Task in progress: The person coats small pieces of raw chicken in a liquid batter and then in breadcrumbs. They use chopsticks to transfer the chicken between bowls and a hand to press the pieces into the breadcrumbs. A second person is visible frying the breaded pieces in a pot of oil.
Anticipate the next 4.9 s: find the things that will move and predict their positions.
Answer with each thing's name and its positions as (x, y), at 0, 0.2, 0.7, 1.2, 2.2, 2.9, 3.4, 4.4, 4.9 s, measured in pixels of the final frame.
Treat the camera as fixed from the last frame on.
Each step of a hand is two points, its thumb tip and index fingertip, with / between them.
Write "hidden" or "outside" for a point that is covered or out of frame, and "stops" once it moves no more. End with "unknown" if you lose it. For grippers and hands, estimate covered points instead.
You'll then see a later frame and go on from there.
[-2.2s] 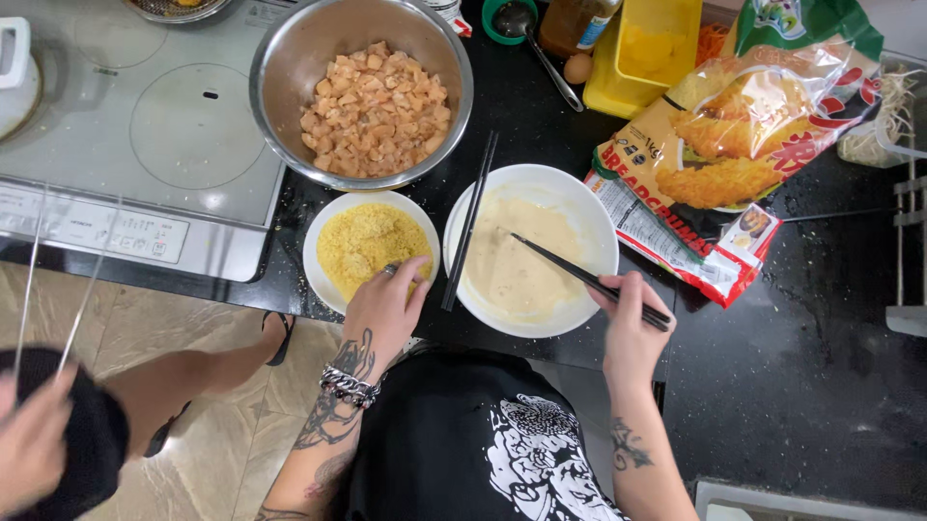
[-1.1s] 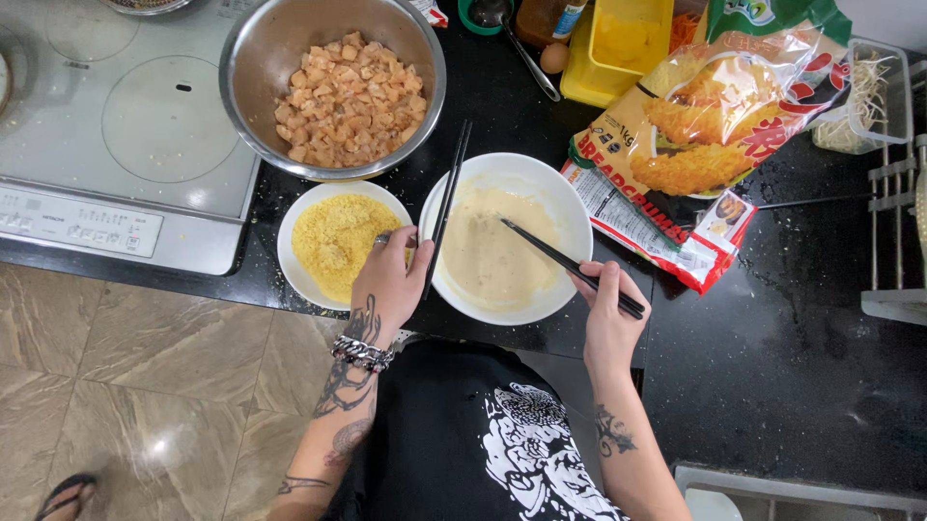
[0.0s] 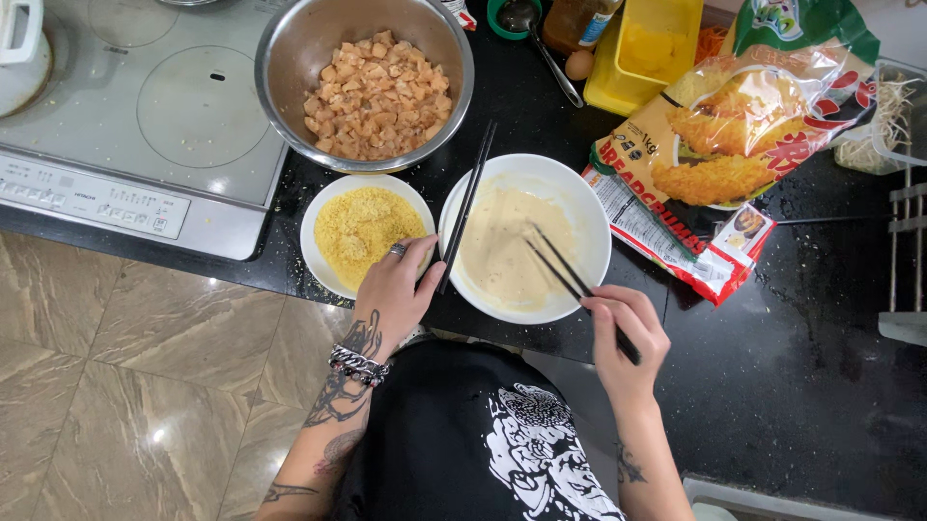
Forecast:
pair of black chopsticks: (578, 289) (563, 280) (606, 265) (569, 271) (606, 267) (602, 269) (624, 262) (606, 296) (605, 275)
batter-coated chicken piece: hidden hidden hidden hidden (560, 202) (547, 210) (580, 198) (540, 230) (548, 221)
left hand: (441, 264)/(432, 235) (438, 267)/(428, 238) (424, 269)/(411, 243) (436, 273)/(423, 243) (431, 276)/(419, 246) (427, 277)/(413, 248) (414, 279)/(410, 253) (469, 303)/(459, 257) (470, 311)/(457, 261)
right hand: (600, 300)/(592, 298) (571, 288)/(569, 285) (652, 264)/(624, 269) (588, 270)/(579, 272) (645, 287)/(634, 290) (657, 292)/(639, 298) (663, 293)/(651, 301) (664, 308)/(642, 312) (670, 303)/(648, 310)

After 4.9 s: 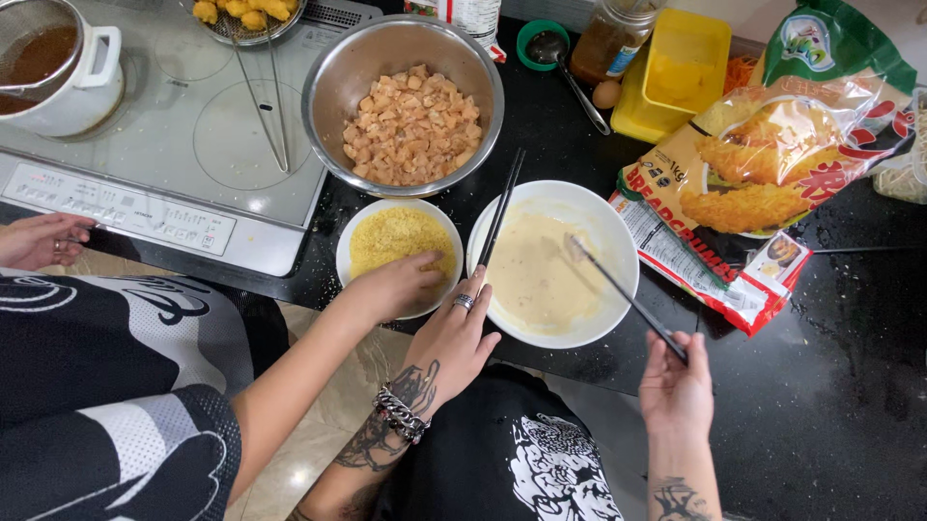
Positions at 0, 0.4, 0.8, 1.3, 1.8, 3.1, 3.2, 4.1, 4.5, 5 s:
pair of black chopsticks: (633, 302) (644, 293) (639, 294) (657, 300) (629, 305) (677, 284) (653, 298) (491, 267) (539, 269) (620, 290)
batter-coated chicken piece: (575, 246) (590, 233) (583, 238) (612, 233) (580, 248) (619, 227) (593, 243) (429, 234) stops
left hand: (496, 335)/(484, 284) (492, 337)/(480, 285) (492, 339)/(479, 286) (493, 342)/(479, 289) (487, 344)/(473, 292) (458, 314)/(464, 306) (457, 314)/(461, 304) (418, 294)/(377, 246) (382, 229)/(368, 233) (406, 241)/(406, 239)
right hand: (702, 334)/(678, 340) (709, 331)/(689, 337) (708, 329)/(685, 335) (695, 332)/(683, 335) (687, 336)/(671, 341) (751, 323)/(727, 329) (734, 327)/(711, 332) (510, 261)/(501, 265) (590, 265)/(567, 272) (683, 299)/(661, 299)

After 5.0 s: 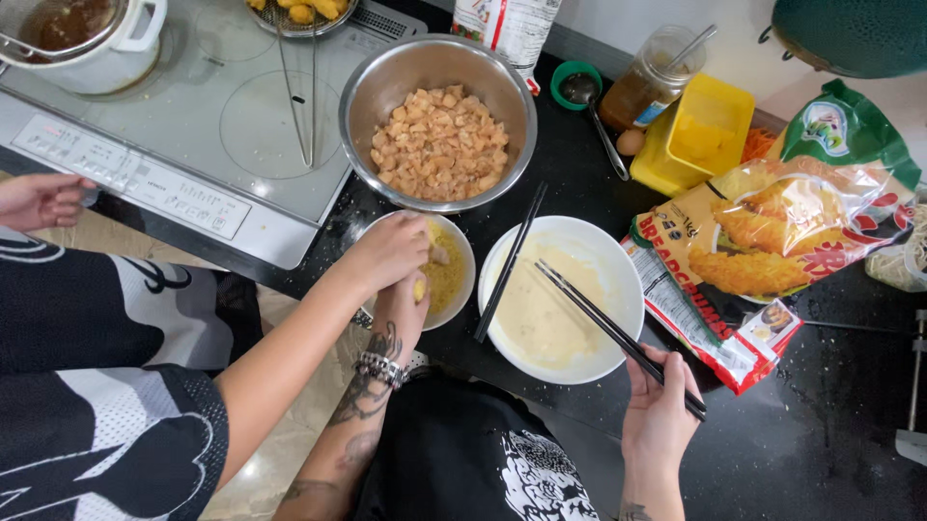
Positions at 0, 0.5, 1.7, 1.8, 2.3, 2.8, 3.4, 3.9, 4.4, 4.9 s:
left hand: (420, 259)/(420, 257) (392, 271)/(390, 267) (438, 293)/(435, 266) (427, 284)/(432, 267) (443, 260)/(440, 247) (428, 299)/(413, 256) (427, 289)/(426, 279) (440, 276)/(439, 272) (455, 288)/(444, 257) (435, 304)/(453, 275)

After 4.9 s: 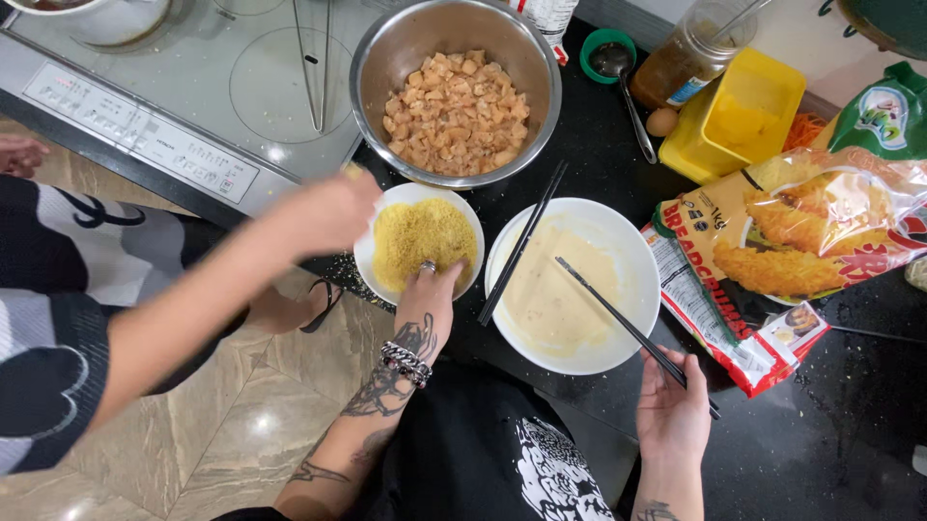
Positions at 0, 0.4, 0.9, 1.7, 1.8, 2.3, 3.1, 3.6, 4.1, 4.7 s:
pair of black chopsticks: (637, 337) (628, 332) (627, 335) (619, 336) (619, 336) (671, 380) (636, 198) (473, 126) (487, 124) (537, 141)
left hand: (442, 285)/(462, 255) (433, 275)/(440, 261) (447, 254)/(454, 227) (420, 224)/(429, 208) (447, 262)/(461, 234) (506, 306)/(504, 298) (454, 226)/(467, 219) (465, 223)/(457, 212) (484, 278)/(469, 275) (477, 306)/(478, 294)
right hand: (696, 359)/(674, 360) (684, 354)/(664, 355) (684, 358)/(662, 358) (675, 358)/(653, 360) (676, 359)/(654, 361) (738, 401)/(695, 396) (693, 188)/(657, 206) (474, 110)/(475, 114) (481, 103)/(484, 106) (588, 95)/(556, 119)

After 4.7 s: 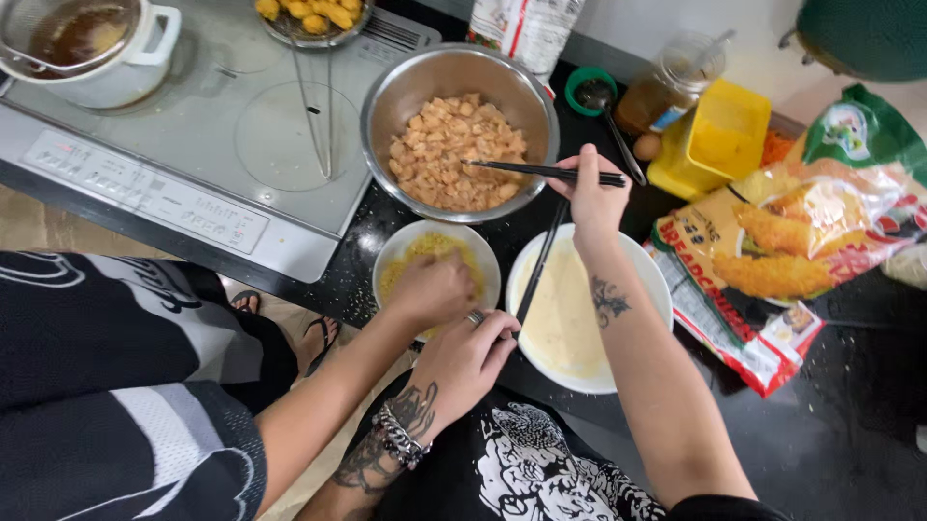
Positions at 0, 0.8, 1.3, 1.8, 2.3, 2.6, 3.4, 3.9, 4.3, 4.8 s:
pair of black chopsticks: (547, 172) (692, 363) (706, 321) (512, 161) (505, 152) (538, 154) (675, 369) (595, 191) (525, 158) (574, 176)
small raw chicken piece: (469, 168) (591, 318) (584, 313) stops
small raw chicken piece: hidden hidden hidden hidden hidden (463, 145) (587, 297) stops
left hand: (513, 330)/(511, 319) (531, 341)/(527, 327) (513, 324)/(512, 310) (499, 319)/(504, 295) (509, 346)/(515, 317) (506, 347)/(509, 314) (504, 354)/(505, 320) (498, 350)/(499, 318) (503, 347)/(508, 317) (505, 352)/(507, 315)
right hand: (592, 129)/(563, 151) (747, 354)/(701, 368) (796, 284)/(724, 319) (525, 140)/(518, 155) (518, 119)/(510, 141) (579, 120)/(552, 144) (722, 380)/(686, 385) (598, 175)/(591, 188) (501, 137)/(512, 137) (598, 143)/(581, 163)

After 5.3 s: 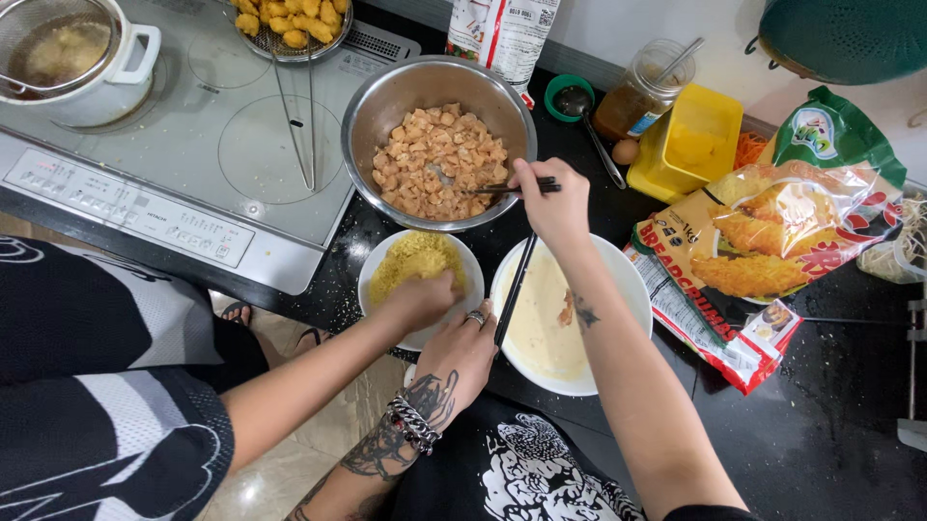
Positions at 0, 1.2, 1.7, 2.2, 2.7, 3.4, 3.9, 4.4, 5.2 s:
pair of black chopsticks: (514, 187) (658, 288) (504, 176) (522, 179) (557, 197) (662, 356) (661, 400) (623, 384) (629, 407)
small raw chicken piece: (472, 195) (543, 285) stops
small raw chicken piece: hidden hidden hidden hidden (474, 172) (537, 290) (569, 327) stops
left hand: (490, 351)/(489, 315) (495, 346)/(491, 312) (438, 307)/(442, 296) (431, 280)/(435, 274) (433, 291)/(452, 257) (495, 311)/(486, 300) (497, 339)/(500, 309) (416, 301)/(395, 299) (503, 363)/(508, 335)
right hand: (515, 160)/(514, 177) (717, 265)/(677, 283) (498, 160)/(500, 164) (544, 140)/(530, 161) (610, 170)/(576, 184) (735, 351)/(691, 357) (702, 400)/(669, 407) (713, 398)/(708, 398) (631, 416)/(631, 412)

